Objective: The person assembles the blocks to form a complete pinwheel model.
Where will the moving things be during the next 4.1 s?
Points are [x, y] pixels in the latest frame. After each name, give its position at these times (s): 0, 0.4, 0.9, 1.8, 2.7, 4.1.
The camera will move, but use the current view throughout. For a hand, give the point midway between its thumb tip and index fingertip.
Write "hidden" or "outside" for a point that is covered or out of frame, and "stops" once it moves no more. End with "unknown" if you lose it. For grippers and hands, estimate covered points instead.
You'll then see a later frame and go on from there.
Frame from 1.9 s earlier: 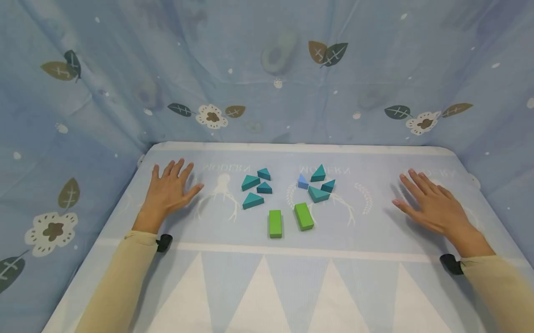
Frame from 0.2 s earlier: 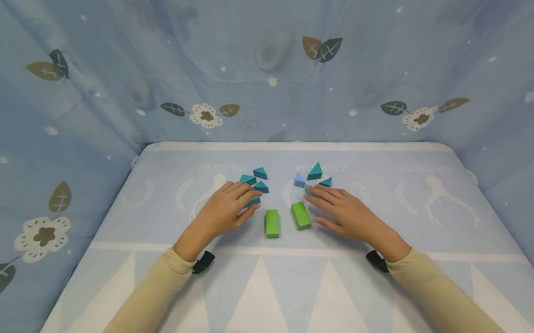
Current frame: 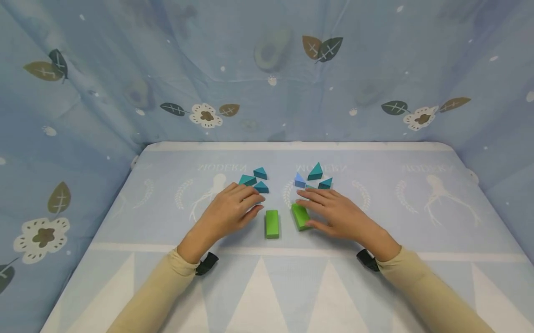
green rectangular block: [272, 224] [272, 224] [272, 224] [276, 226] [283, 230] [287, 231]
green rectangular block: [300, 216] [300, 217] [300, 216] [293, 207] [290, 205] [286, 206]
left hand: [261, 205] [267, 219] [269, 230] [273, 232] [278, 238] [283, 238]
right hand: [300, 213] [297, 220] [300, 220] [292, 212] stops

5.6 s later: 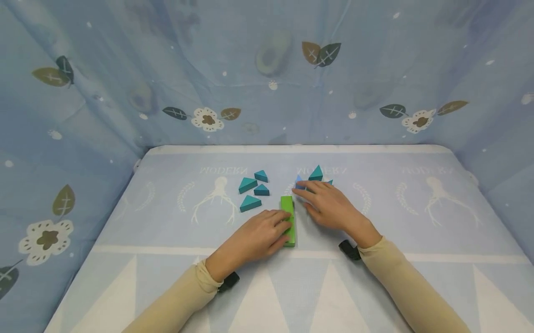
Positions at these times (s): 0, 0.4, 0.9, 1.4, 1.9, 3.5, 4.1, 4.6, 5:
small light blue triangular block: [299, 181] [299, 182] [298, 182] [296, 184] [294, 185] [286, 190] stops

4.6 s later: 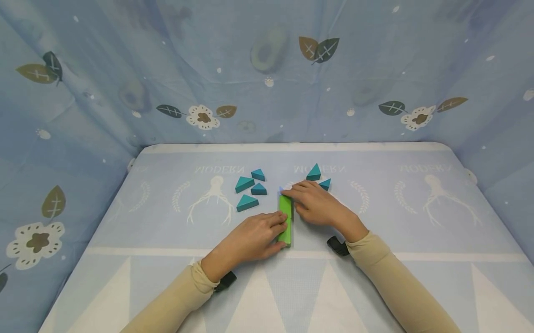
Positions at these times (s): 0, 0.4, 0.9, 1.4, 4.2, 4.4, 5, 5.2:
right hand: [287, 198] [286, 198] [286, 198] [286, 197] [306, 199] [302, 195] [298, 190] [297, 191]

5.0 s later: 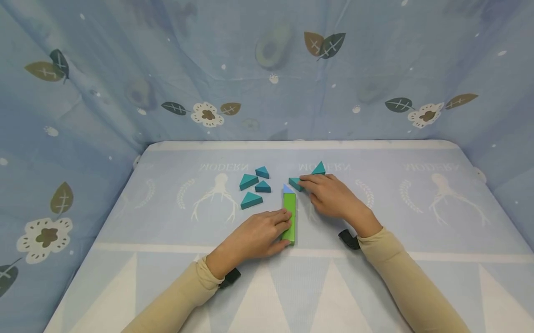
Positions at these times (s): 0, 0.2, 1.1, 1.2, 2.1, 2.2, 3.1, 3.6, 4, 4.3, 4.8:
right hand: [302, 188] [301, 189] [298, 193] [297, 194] [291, 195] unknown

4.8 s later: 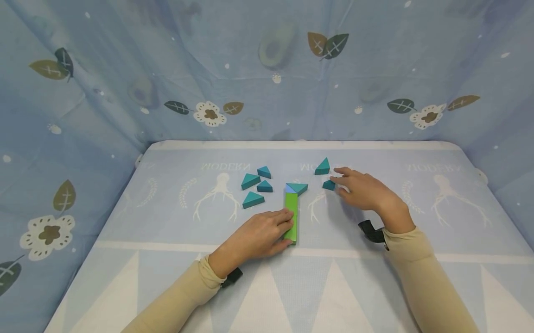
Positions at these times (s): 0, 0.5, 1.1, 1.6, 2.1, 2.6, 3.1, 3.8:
small dark teal triangular block: [329, 185] [329, 184] [318, 182] [312, 181] [302, 178] [300, 178] [298, 177] [295, 179]
right hand: [331, 185] [329, 189] [318, 186] [313, 185] [303, 181] [301, 180] [300, 183] [297, 186]

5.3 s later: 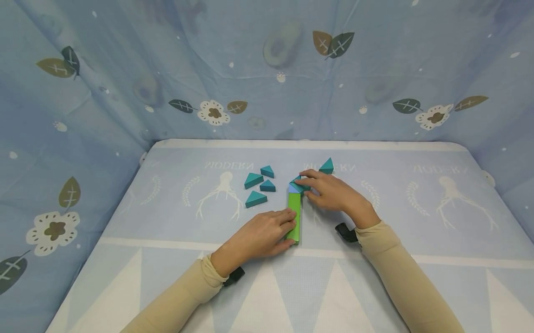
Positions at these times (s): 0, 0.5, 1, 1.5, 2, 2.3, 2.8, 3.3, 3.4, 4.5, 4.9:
large teal triangular block: [327, 166] [327, 166] [327, 166] [327, 166] [326, 167] [325, 166] [320, 163] [320, 164] [319, 163] [297, 168] [295, 169]
right hand: [298, 188] [298, 188] [299, 187] [333, 171] [323, 177] [322, 175] [318, 174] [318, 172] [317, 172] [297, 177] [296, 179]

